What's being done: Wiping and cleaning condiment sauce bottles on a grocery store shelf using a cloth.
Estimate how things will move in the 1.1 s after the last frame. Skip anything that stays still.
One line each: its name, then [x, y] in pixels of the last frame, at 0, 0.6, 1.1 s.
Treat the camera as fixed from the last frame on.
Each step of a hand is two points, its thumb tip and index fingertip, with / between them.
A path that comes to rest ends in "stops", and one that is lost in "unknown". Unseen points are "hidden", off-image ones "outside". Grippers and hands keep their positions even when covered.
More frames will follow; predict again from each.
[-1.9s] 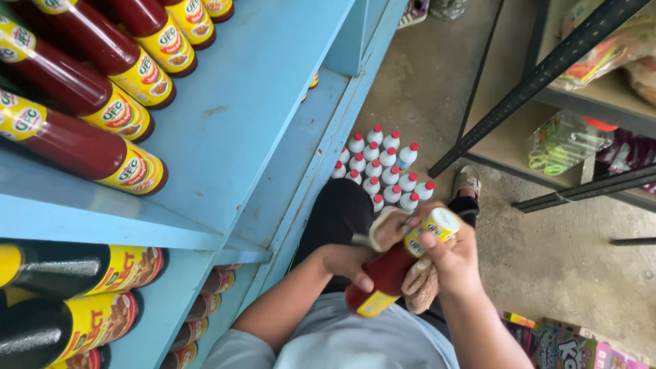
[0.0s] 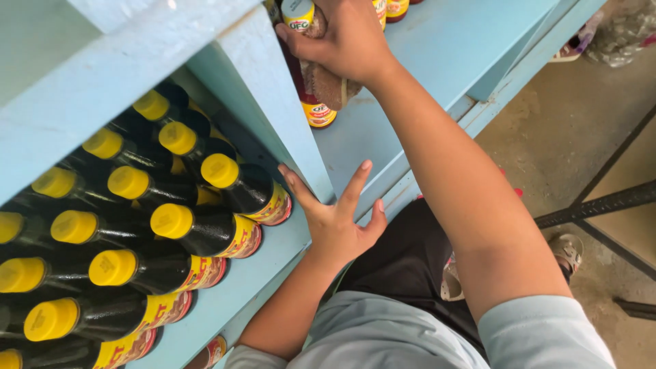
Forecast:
brown wiping cloth: hidden [335, 75] [526, 222]
left hand: [378, 198]/[368, 167] [372, 199]/[362, 168] [422, 201]/[423, 173]

